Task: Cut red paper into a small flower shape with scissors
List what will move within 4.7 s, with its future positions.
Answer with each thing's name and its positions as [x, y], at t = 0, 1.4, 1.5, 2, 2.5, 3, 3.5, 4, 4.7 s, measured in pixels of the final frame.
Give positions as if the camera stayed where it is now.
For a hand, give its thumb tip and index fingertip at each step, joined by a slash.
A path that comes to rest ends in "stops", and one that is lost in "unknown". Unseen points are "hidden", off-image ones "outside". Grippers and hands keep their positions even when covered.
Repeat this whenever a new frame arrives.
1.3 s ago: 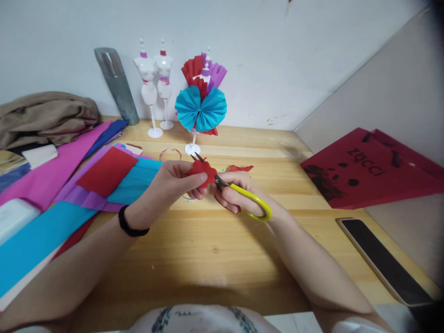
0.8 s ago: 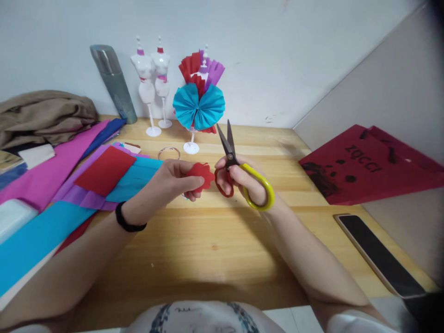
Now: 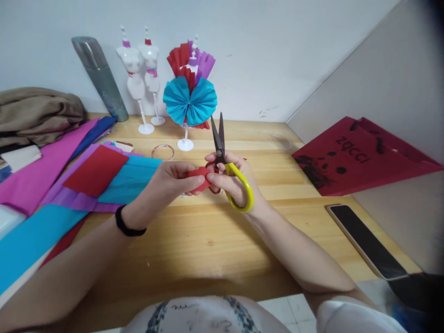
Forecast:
small red paper flower: [200, 179] [185, 168] [184, 167] [184, 169] [185, 173] [187, 175] [187, 174] [185, 173] [194, 191]
yellow-handled scissors: [225, 165] [212, 180] [212, 180] [210, 180] [211, 180] [209, 182] [210, 180] [217, 176] [216, 175]
left hand: [211, 180]/[203, 187] [195, 170]/[190, 173] [194, 171]/[190, 174] [193, 172]/[187, 178] [193, 175]/[186, 181] [195, 176]/[189, 185] [195, 174]/[188, 182] [194, 175]/[188, 181] [202, 194]/[194, 201]
right hand: [200, 176]/[205, 161] [206, 187]/[193, 187] [205, 189]/[193, 187] [204, 189]/[194, 186] [201, 191]/[193, 189] [201, 191]/[196, 191] [202, 190]/[195, 191] [209, 183]/[198, 184] [189, 187]/[200, 174]

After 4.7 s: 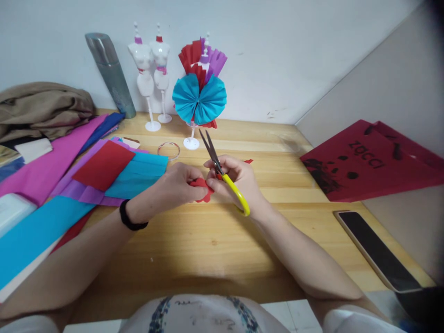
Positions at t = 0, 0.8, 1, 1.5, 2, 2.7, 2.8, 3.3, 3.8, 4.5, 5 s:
small red paper flower: [201, 189] [200, 169] [196, 167] [197, 173] [203, 180] [205, 181] [206, 182] [205, 176] [202, 174] [200, 176] [204, 184]
yellow-handled scissors: [223, 174] [234, 162] [229, 175] [232, 167] [228, 170] [229, 168] [229, 168] [232, 166] [232, 179] [230, 182] [228, 173]
left hand: [207, 192]/[200, 198] [208, 173]/[204, 177] [206, 171]/[202, 172] [204, 179]/[195, 186] [211, 187]/[201, 195] [209, 183]/[200, 188] [210, 184]/[200, 188] [217, 176]/[207, 179] [211, 177]/[204, 176] [207, 178]/[203, 177] [211, 187]/[204, 193]
right hand: [196, 185]/[207, 172] [218, 164]/[213, 159] [221, 184]/[211, 182] [217, 174]/[210, 168] [203, 179]/[207, 167] [204, 177]/[210, 163] [205, 177]/[210, 163] [206, 170]/[212, 160] [218, 197]/[219, 189] [214, 200]/[220, 193] [201, 184]/[207, 169]

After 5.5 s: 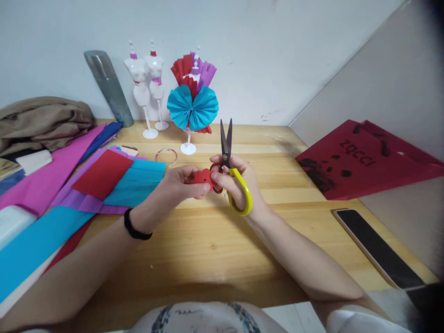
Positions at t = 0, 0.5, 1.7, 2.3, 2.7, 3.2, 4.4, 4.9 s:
small red paper flower: [202, 179] [199, 177] [192, 173] [187, 165] [188, 166] stops
yellow-handled scissors: [230, 167] [228, 168] [226, 171] [214, 183] stops
left hand: [215, 188]/[208, 186] [209, 181]/[204, 185] [201, 177]/[198, 176] [197, 168]/[192, 175] [197, 169]/[193, 175] [197, 169]/[194, 175] [202, 168]/[193, 171] [206, 168]/[198, 173]
right hand: [205, 175]/[210, 163] [204, 175]/[208, 165] [205, 179]/[205, 173] [198, 192]/[202, 191] [195, 195]/[202, 192] [194, 196]/[204, 193] [194, 192]/[205, 193] [197, 190]/[201, 193]

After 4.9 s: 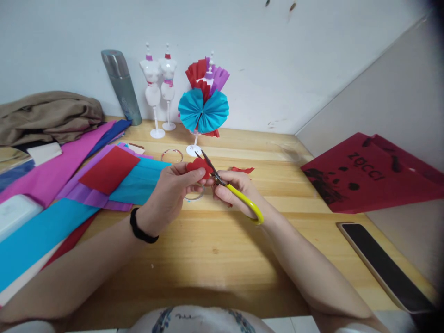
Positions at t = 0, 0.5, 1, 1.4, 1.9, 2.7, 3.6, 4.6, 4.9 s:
small red paper flower: [201, 168] [201, 171] [205, 174] [206, 174] [208, 175] [208, 174] [208, 173] [202, 176] [203, 176]
left hand: [217, 171]/[207, 175] [219, 169]/[203, 174] [217, 173]/[206, 178] [219, 175]/[208, 179] [219, 177]/[212, 181] [218, 175]/[211, 181] [214, 175]/[209, 179] [209, 180]/[206, 180] [209, 180]/[205, 181]
right hand: [207, 192]/[208, 195] [208, 193]/[209, 193] [210, 192]/[213, 196] [213, 189]/[214, 198] [213, 189]/[216, 199] [215, 187]/[216, 200] [214, 188]/[219, 202] [213, 192]/[220, 201] [213, 192]/[219, 201]

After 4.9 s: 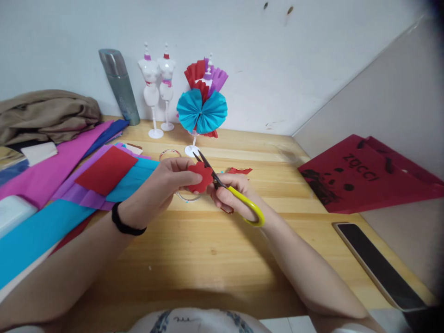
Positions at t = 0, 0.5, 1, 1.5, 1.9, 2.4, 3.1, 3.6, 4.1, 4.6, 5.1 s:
small red paper flower: [201, 177] [201, 179] [201, 179] [200, 178] [199, 176] [196, 173] [193, 168] [190, 167] [185, 164] [185, 163] [184, 160]
left hand: [207, 181]/[203, 181] [208, 183]/[203, 184] [208, 183]/[204, 183] [207, 183]/[204, 183] [208, 182]/[202, 181] [204, 179]/[201, 177] [200, 175]/[198, 172] [200, 173]/[196, 171] [196, 166]/[190, 168] [196, 164]/[193, 164] [196, 160]/[190, 164]
right hand: [211, 193]/[217, 201] [210, 195]/[214, 205] [209, 194]/[216, 205] [210, 194]/[217, 205] [208, 192]/[217, 201] [209, 193]/[214, 198] [212, 189]/[216, 202] [207, 193]/[214, 201] [204, 199]/[215, 203] [203, 202]/[217, 204] [203, 202]/[215, 206]

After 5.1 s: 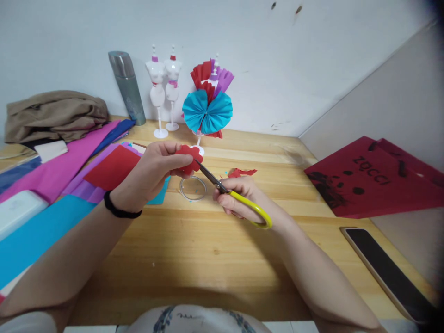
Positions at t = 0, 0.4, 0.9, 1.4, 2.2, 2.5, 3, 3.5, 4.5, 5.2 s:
small red paper flower: [189, 159] [189, 159] [189, 159] [190, 161] [189, 161] [190, 162] [193, 165] [194, 165] [193, 167] [195, 169]
left hand: [201, 160]/[195, 163] [205, 164]/[196, 158] [204, 163]/[199, 160] [203, 166]/[197, 170] [202, 165]/[198, 166] [203, 166]/[198, 166] [205, 166]/[201, 169] [207, 167]/[199, 171] [203, 169]/[200, 173] [203, 173]/[200, 176]

